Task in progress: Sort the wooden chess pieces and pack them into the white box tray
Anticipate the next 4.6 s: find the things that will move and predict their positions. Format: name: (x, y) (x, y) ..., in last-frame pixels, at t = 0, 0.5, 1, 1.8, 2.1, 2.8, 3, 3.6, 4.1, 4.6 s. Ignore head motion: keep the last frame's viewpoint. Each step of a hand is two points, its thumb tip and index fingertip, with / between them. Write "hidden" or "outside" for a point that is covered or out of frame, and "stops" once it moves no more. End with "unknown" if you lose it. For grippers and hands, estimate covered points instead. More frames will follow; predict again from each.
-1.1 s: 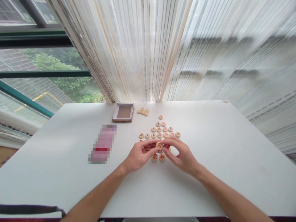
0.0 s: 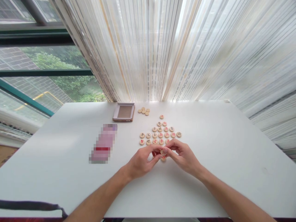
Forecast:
round wooden chess piece with red character: (163, 152) (163, 150) (162, 148) (159, 146) (160, 144) (163, 149) (163, 149) (152, 115) (157, 117) (154, 114)
left hand: (161, 156)/(165, 150) (161, 156)/(164, 148) (161, 152)/(162, 144) (158, 145)/(159, 142) (158, 146)/(160, 139) (163, 153)/(167, 146) (163, 153)/(167, 146) (154, 114)/(152, 113) (160, 118)/(157, 117) (157, 113)/(154, 112)
right hand: (164, 150)/(166, 152) (166, 147)/(164, 150) (169, 144)/(167, 146) (168, 145)/(166, 148) (166, 146)/(164, 144) (164, 149)/(164, 150) (164, 148)/(164, 150) (182, 128)/(180, 129) (189, 121)/(186, 122) (171, 117)/(167, 113)

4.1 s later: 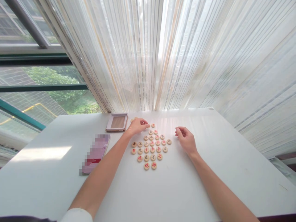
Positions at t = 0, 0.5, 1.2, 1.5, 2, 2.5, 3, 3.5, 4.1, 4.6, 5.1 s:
round wooden chess piece with red character: (153, 125) (153, 125) (162, 122) (162, 122) (162, 122) (162, 122) (162, 122) (157, 121) (151, 121) stops
left hand: (151, 126)/(148, 125) (147, 123)/(146, 122) (145, 125)/(144, 124) (151, 127)/(151, 127) (151, 126)/(151, 126) (151, 126)/(151, 127) (150, 126)/(151, 127) (150, 121)/(150, 121) (153, 123)/(154, 121) (153, 124)/(152, 122) (151, 127)/(151, 122)
right hand: (177, 129)/(176, 129) (161, 125)/(158, 122) (162, 123)/(160, 122) (163, 123)/(161, 122) (162, 124)/(161, 123) (163, 124)/(161, 123) (162, 123)/(161, 122) (159, 123)/(158, 120) (153, 124)/(152, 122) stops

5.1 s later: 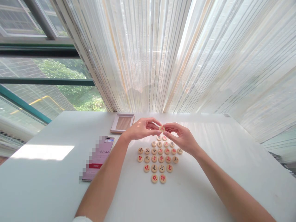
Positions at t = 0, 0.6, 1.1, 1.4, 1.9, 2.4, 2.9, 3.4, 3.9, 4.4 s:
left hand: (162, 134)/(162, 128) (162, 136)/(163, 131) (166, 137)/(164, 133) (164, 135)/(163, 130) (169, 129)/(166, 127) (168, 127)/(164, 127) (167, 129)/(166, 125) (168, 131)/(169, 126) (169, 132)/(169, 129) (166, 132)/(167, 128)
right hand: (165, 133)/(163, 127) (164, 135)/(164, 131) (166, 132)/(166, 133) (166, 133)/(164, 129) (168, 131)/(166, 125) (167, 131)/(165, 126) (169, 130)/(166, 125) (169, 129)/(168, 126) (169, 130)/(170, 129) (169, 131)/(167, 127)

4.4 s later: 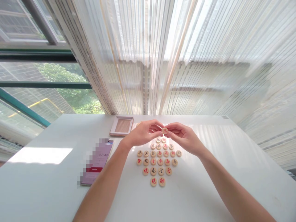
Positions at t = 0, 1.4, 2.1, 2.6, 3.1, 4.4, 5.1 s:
round wooden chess piece with red character: (165, 130) (164, 133) (167, 132) (163, 132) (151, 133) stops
left hand: (165, 134)/(165, 130) (164, 132)/(164, 132) (168, 136)/(168, 131) (164, 136)/(163, 133) (152, 134)/(152, 133) (152, 136)/(151, 135) (144, 129)/(146, 126)
right hand: (167, 134)/(165, 129) (167, 137)/(164, 132) (169, 135)/(167, 131) (167, 132)/(164, 131) (174, 125)/(173, 128) stops

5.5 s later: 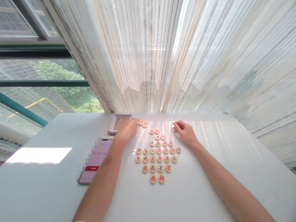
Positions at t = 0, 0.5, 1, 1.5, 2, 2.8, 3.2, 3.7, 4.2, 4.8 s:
round wooden chess piece with black character: (138, 123) (138, 124) (149, 124) (163, 126) (164, 128) (162, 128) (162, 128) (162, 127) (163, 127) (166, 130)
left hand: (136, 127)/(140, 123) (139, 126)/(140, 126) (149, 123)/(151, 119) (163, 126)/(166, 125) (164, 128)/(164, 127) (162, 129)/(161, 127) (162, 131)/(161, 127) (163, 133)/(162, 126) (165, 133)/(164, 127) (167, 134)/(167, 130)
right hand: (175, 124)/(174, 125) (175, 124)/(174, 126) (174, 124)/(172, 124) (164, 132)/(164, 125) (163, 133)/(162, 129) (165, 133)/(160, 125) (164, 133)/(162, 126) (164, 132)/(162, 126) (166, 130)/(164, 126) (167, 129)/(167, 130)

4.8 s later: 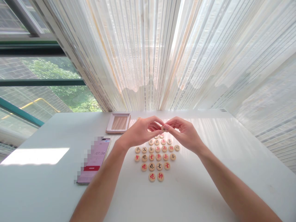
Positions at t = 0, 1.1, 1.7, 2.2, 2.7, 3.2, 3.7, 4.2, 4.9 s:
round wooden chess piece with black character: (164, 128) (162, 124) (165, 125) (162, 125) (163, 122) (165, 125) (165, 127) (165, 125) (165, 124)
left hand: (165, 132)/(165, 128) (166, 129)/(164, 125) (168, 126)/(163, 125) (162, 121)/(163, 124) (166, 127)/(165, 120) (167, 130)/(166, 124) (167, 132)/(167, 127) (166, 130)/(166, 124) (166, 127)/(165, 122)
right hand: (165, 127)/(165, 128) (166, 128)/(164, 123) (164, 131)/(164, 124) (165, 130)/(164, 123) (167, 126)/(165, 120) (168, 126)/(167, 123) (166, 129)/(169, 126) (169, 126)/(166, 123) (168, 128)/(166, 122)

